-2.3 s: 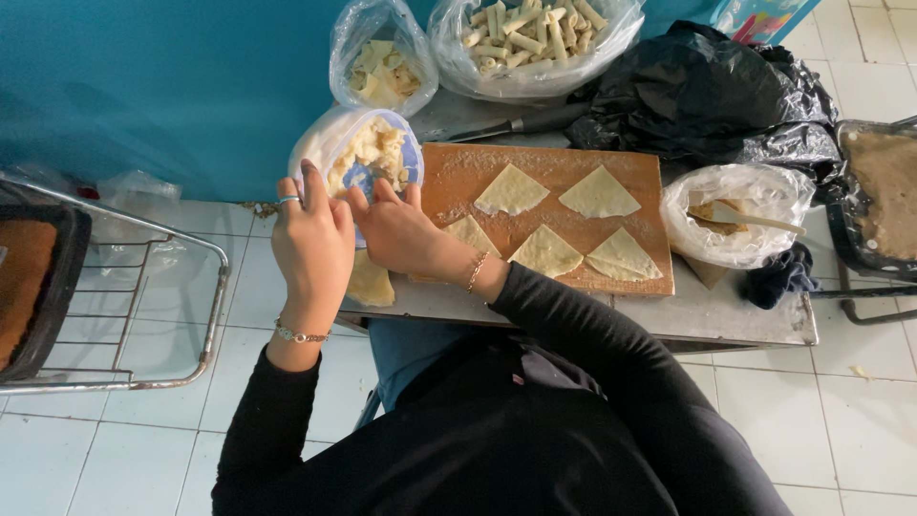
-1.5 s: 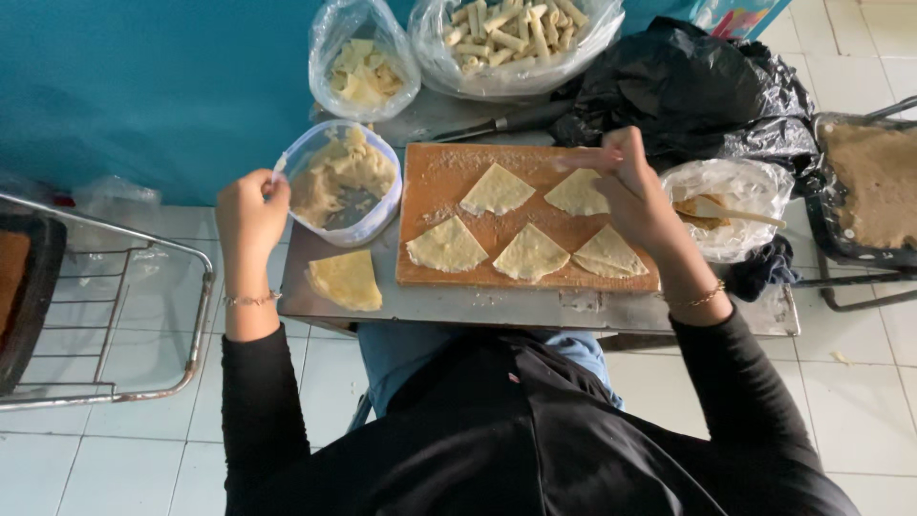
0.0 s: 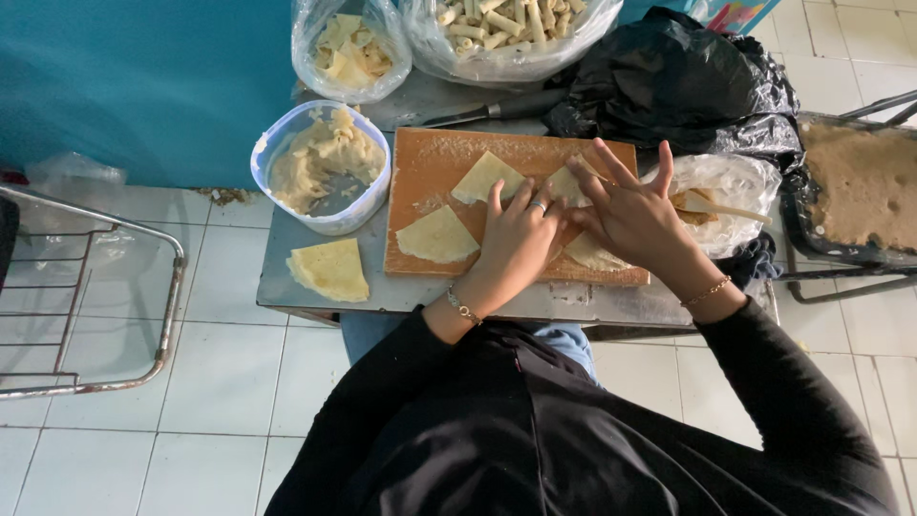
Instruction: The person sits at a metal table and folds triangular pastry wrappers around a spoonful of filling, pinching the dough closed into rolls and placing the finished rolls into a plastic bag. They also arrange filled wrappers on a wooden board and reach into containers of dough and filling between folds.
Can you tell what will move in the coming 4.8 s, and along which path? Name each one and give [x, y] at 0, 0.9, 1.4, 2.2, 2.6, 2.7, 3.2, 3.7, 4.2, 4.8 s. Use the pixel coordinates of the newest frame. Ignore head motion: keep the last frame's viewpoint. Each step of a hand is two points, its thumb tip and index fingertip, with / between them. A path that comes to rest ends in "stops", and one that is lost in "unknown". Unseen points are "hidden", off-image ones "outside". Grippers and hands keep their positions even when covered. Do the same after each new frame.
left hand: [559, 220]/[561, 198] [559, 222]/[563, 198] [555, 221]/[561, 199] [493, 227]/[492, 204] stops
right hand: [571, 215]/[573, 170] [605, 203]/[601, 169] [573, 219]/[576, 168] [517, 193]/[498, 169] [527, 185]/[516, 150] [519, 182]/[507, 153] [517, 189]/[508, 159] [525, 177]/[529, 164] [521, 201]/[501, 167] [526, 183]/[517, 154]

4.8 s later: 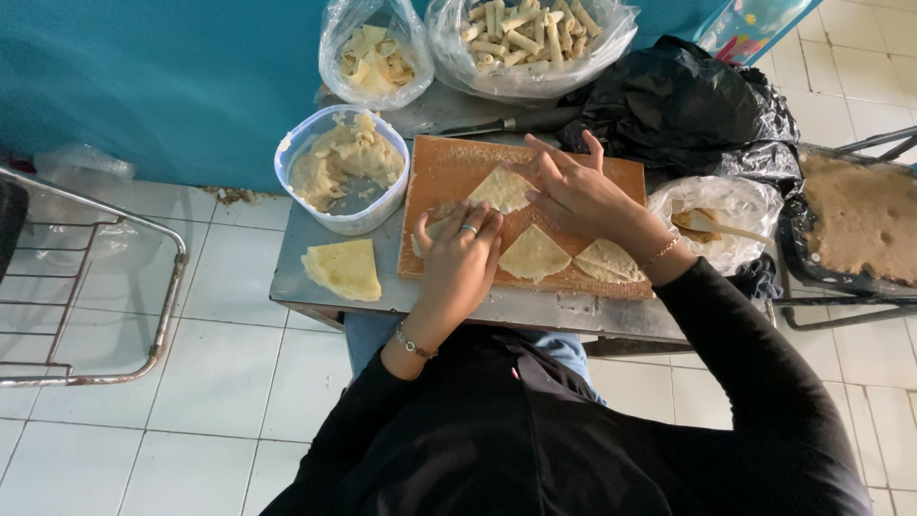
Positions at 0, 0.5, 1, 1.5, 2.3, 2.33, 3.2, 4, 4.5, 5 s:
pale plastic spoon: [719, 228] [719, 228] [719, 228] [719, 228] [719, 228] [719, 228] [717, 230] [710, 250] [714, 235] [566, 250]
left hand: [495, 240]/[498, 218] [493, 241]/[496, 215] [492, 241]/[495, 215] [495, 239]/[497, 215] [493, 245]/[495, 214] [493, 246]/[494, 214] [513, 251]/[487, 212] [506, 254]/[491, 209] [496, 258]/[493, 218] [495, 282]/[513, 262]
right hand: [533, 196]/[526, 168] [529, 200]/[515, 165] [507, 237]/[497, 200] [534, 199]/[516, 177] [554, 217]/[521, 193] [554, 218]/[521, 193] [763, 241]/[765, 253] [740, 254]/[735, 261] [756, 249]/[744, 266] [604, 252]/[606, 253]

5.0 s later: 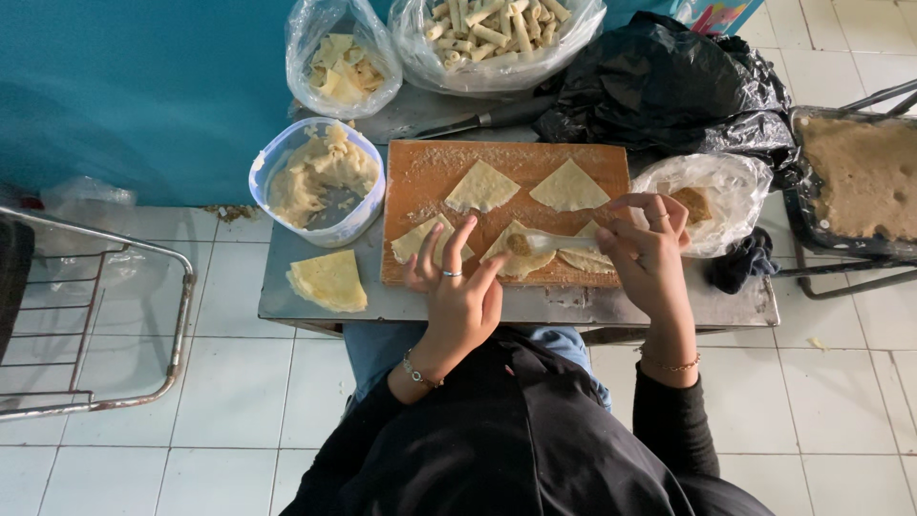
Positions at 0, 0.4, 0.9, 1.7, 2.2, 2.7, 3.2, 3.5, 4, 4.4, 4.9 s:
pale plastic spoon: [559, 241] [557, 244] [553, 242] [483, 236] [471, 237] [465, 232] [471, 230] [555, 220] [555, 255] [554, 257] [566, 255]
left hand: [491, 278]/[506, 257] [496, 278]/[517, 251] [499, 279]/[520, 252] [414, 255]/[448, 237] [403, 256]/[438, 240] [403, 258]/[429, 245] [411, 258]/[428, 245] [453, 252]/[448, 250] [479, 265]/[475, 264] stops
right hand: [599, 239]/[601, 240] [591, 242]/[596, 238] [592, 241]/[596, 242] [521, 234]/[528, 232] [504, 234]/[512, 230] [499, 234]/[508, 230] [517, 229]/[525, 228] [600, 226]/[606, 228] [596, 284]/[607, 286] [595, 293]/[601, 287] [607, 286]/[614, 285]

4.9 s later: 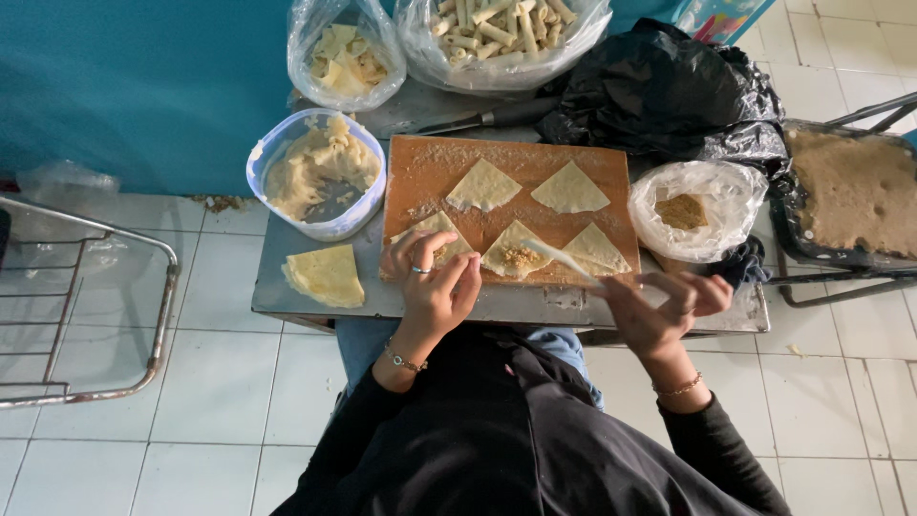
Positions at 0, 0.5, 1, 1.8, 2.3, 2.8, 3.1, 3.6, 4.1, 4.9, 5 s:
pale plastic spoon: [560, 257] [719, 218] [707, 217] [711, 220] [694, 231] [713, 222] [706, 217] [631, 241] [632, 241] [639, 241] [643, 236]
left hand: [474, 261]/[471, 260] [473, 259]/[469, 260] [472, 258]/[467, 261] [472, 259]/[468, 259] [470, 259]/[466, 260] [475, 259]/[473, 255] [534, 269]/[543, 245] [558, 270]/[587, 253] [564, 268]/[591, 250] [561, 271]/[586, 256] [551, 260]/[576, 242]
right hand: [599, 289]/[606, 288] [762, 261]/[771, 266] [730, 251]/[737, 253] [763, 248]/[775, 245] [720, 238]/[730, 237] [758, 227]/[758, 240] [751, 227]/[749, 236] [666, 241]/[671, 245] [668, 244]/[675, 245] [680, 244]/[684, 245] [684, 237]/[690, 239]

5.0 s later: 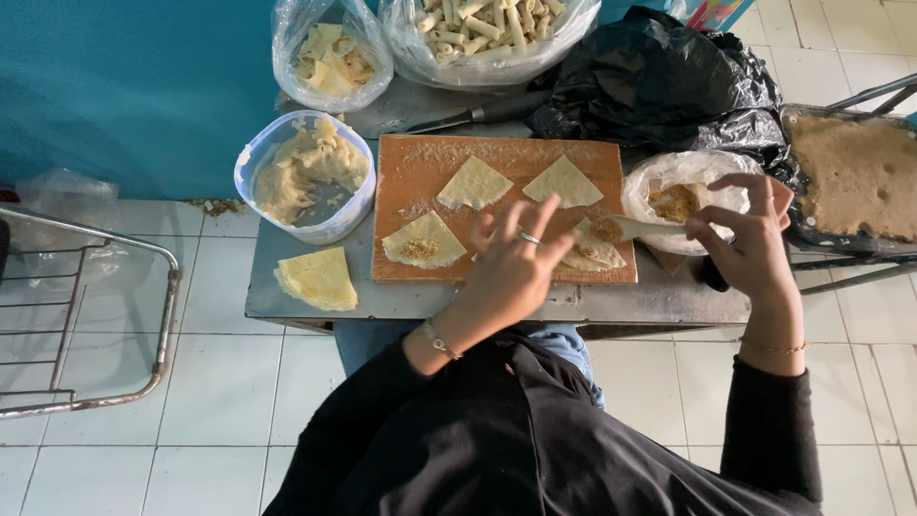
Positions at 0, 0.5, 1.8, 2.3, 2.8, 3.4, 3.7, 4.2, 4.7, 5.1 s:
pale plastic spoon: [642, 228] [524, 172] [520, 151] [594, 162] [597, 167] [608, 163] [663, 160] [694, 210] stops
left hand: [548, 255]/[573, 236] [443, 215]/[478, 189] [449, 193]/[470, 178] [531, 184]/[568, 161] [540, 186]/[565, 175] [531, 186]/[553, 181] [537, 173]/[537, 181] [474, 234]/[457, 235] [478, 261]/[467, 257] [493, 257]/[491, 251]
right hand: [683, 228]/[689, 230] [566, 159]/[579, 158] [559, 138]/[569, 135] [631, 155]/[645, 158] [635, 163]/[647, 163] [648, 160]/[661, 162] [714, 168]/[724, 170] [752, 224]/[764, 220] [531, 261]/[547, 248] [533, 255]/[536, 246]

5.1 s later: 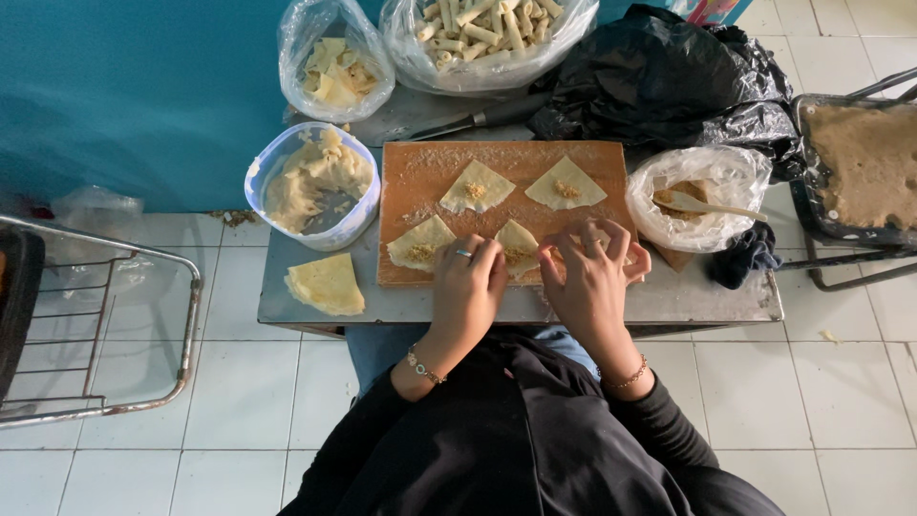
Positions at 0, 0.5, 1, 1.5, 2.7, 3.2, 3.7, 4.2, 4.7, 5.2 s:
left hand: [501, 260]/[498, 254] [513, 261]/[520, 236] [523, 267]/[529, 239] [506, 269]/[524, 247] [514, 257]/[516, 238] [512, 260]/[507, 249] [514, 266]/[507, 253] [512, 261]/[505, 247] [506, 254]/[499, 242] [512, 257]/[510, 248]
right hand: [542, 256]/[545, 247] [539, 256]/[550, 225] [535, 261]/[540, 225] [530, 280]/[542, 226] [528, 261]/[533, 249] [530, 261]/[525, 248] [529, 269]/[527, 260] [522, 265]/[524, 253] [521, 256]/[520, 248] [524, 252]/[520, 239]

